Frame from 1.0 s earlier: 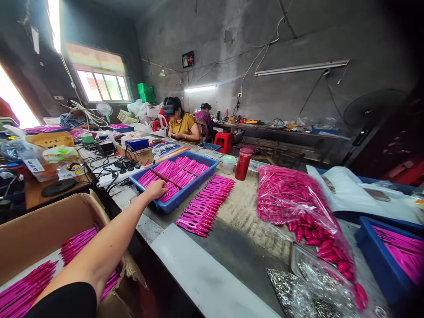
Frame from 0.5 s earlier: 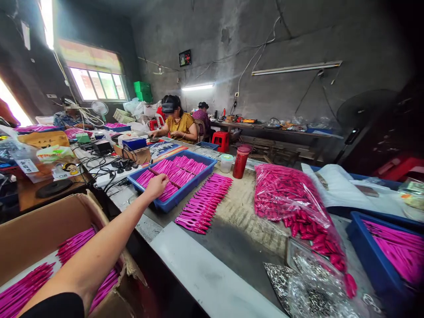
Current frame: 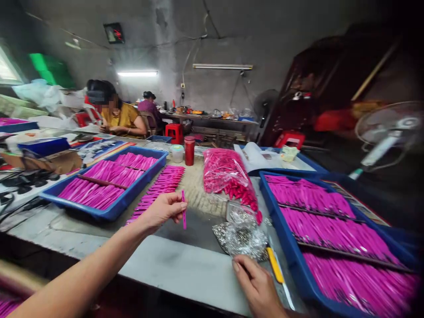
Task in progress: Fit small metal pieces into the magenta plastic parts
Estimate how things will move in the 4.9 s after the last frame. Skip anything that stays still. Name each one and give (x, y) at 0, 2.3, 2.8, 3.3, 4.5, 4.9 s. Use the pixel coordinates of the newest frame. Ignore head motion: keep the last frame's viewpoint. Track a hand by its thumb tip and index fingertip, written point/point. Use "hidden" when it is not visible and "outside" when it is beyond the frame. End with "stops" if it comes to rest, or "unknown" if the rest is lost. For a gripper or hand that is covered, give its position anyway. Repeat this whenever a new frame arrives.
long magenta plastic leg: (184, 210) (241, 265) (252, 282) (245, 281) (247, 285) (246, 286)
long magenta plastic leg with metal tip: hidden (399, 304) (266, 298) (252, 283) (251, 290) (251, 290)
left hand: (190, 206)/(185, 207) (248, 260)/(240, 270) (257, 269)/(255, 276) (250, 268)/(248, 276) (255, 277)/(253, 283) (254, 277)/(252, 283)
right hand: (238, 263)/(233, 268) (372, 282)/(376, 284) (260, 291)/(260, 291) (251, 291)/(249, 298) (248, 284)/(245, 292) (249, 285)/(246, 292)

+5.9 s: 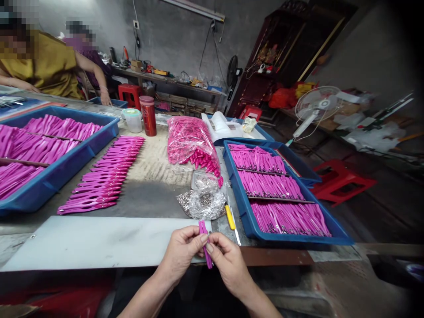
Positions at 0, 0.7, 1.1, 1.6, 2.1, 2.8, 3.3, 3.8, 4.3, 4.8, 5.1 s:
long magenta plastic leg: (205, 245) (202, 230) (202, 229) (192, 213) (191, 207) (191, 208) (192, 215) (193, 220) (192, 246) (204, 221) (202, 214)
long magenta plastic leg with metal tip: (208, 246) (205, 234) (204, 233) (194, 215) (192, 208) (192, 209) (193, 216) (195, 222) (194, 248) (205, 221) (202, 215)
left hand: (212, 237)/(210, 241) (208, 221)/(206, 228) (207, 219)/(204, 227) (196, 209)/(196, 212) (194, 208)/(195, 215) (194, 210)/(195, 217) (197, 206)/(192, 214) (200, 209)/(194, 217) (202, 236)/(192, 245) (206, 224)/(210, 219) (200, 216)/(202, 217)
right hand: (207, 243)/(205, 250) (201, 228)/(203, 235) (201, 227)/(203, 232) (203, 207)/(200, 206) (194, 201)/(190, 204) (194, 202)/(189, 206) (194, 196)/(191, 200) (196, 197)/(195, 204) (203, 223)/(207, 233) (209, 212)/(211, 224) (205, 208)/(206, 220)

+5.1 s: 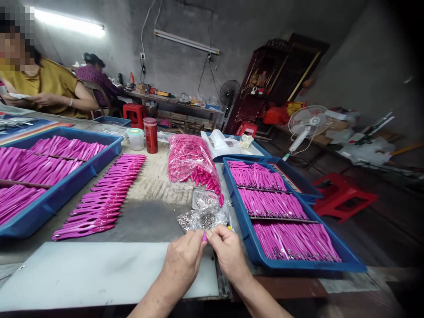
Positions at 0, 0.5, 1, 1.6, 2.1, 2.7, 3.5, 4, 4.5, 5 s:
long magenta plastic leg: (204, 238) (195, 230) (194, 230) (193, 229) (203, 241) (207, 252) (207, 256) (207, 259) (206, 263) (204, 266)
long magenta plastic leg with metal tip: (205, 238) (196, 231) (195, 230) (194, 229) (205, 242) (208, 253) (209, 257) (208, 260) (207, 264) (205, 268)
short glossy magenta cap: hidden hidden hidden (204, 196) (218, 231) (219, 245) (221, 252) (219, 257) (213, 260) (213, 263)
left hand: (203, 240)/(204, 241) (192, 232)/(195, 231) (191, 232)/(194, 230) (191, 234)/(194, 228) (200, 248)/(202, 240) (204, 258)/(206, 250) (204, 262)/(206, 257) (204, 264)/(205, 259) (205, 267)/(205, 266) (202, 272)/(205, 266)
right hand: (207, 231)/(208, 244) (201, 182)/(197, 182) (195, 179)/(193, 180) (204, 189)/(206, 192) (221, 223)/(222, 224) (224, 238)/(223, 239) (222, 240)/(225, 251) (221, 240)/(225, 256) (218, 243)/(220, 260) (212, 267)/(208, 260)

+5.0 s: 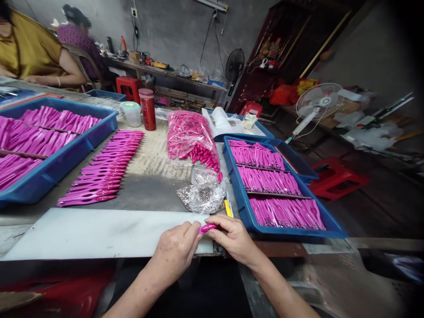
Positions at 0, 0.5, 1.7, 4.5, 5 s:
short glossy magenta cap: (208, 228) (208, 233) (206, 227) (198, 221) (196, 219)
left hand: (198, 235)/(201, 230) (199, 236)/(201, 237) (195, 231)/(197, 232) (190, 231)/(187, 232) (186, 223)/(187, 224)
right hand: (207, 231)/(203, 225) (206, 236)/(201, 234) (207, 230)/(200, 220) (206, 196)/(208, 203) (208, 194)/(208, 202)

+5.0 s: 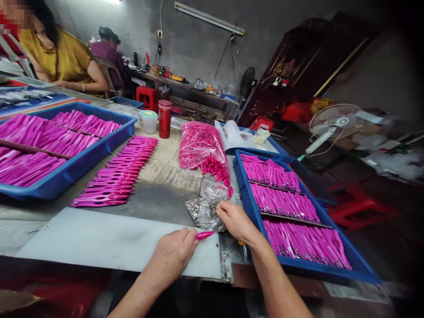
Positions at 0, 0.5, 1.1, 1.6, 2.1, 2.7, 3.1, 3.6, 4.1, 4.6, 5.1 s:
right hand: (219, 209)/(219, 218) (209, 231)/(214, 243) (208, 232)/(209, 242) (204, 232)/(209, 239) (218, 208)/(215, 211) (216, 209)/(214, 212) (217, 207)/(215, 213) (210, 223)/(212, 230) (208, 232)/(205, 237) (211, 235)/(207, 243) (209, 239)/(207, 250)

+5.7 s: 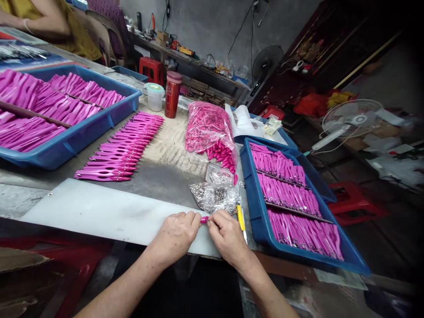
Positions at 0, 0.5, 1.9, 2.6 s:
right hand: (211, 220)/(210, 231) (210, 220)/(209, 231) (209, 214)/(205, 222) (209, 221)/(205, 210)

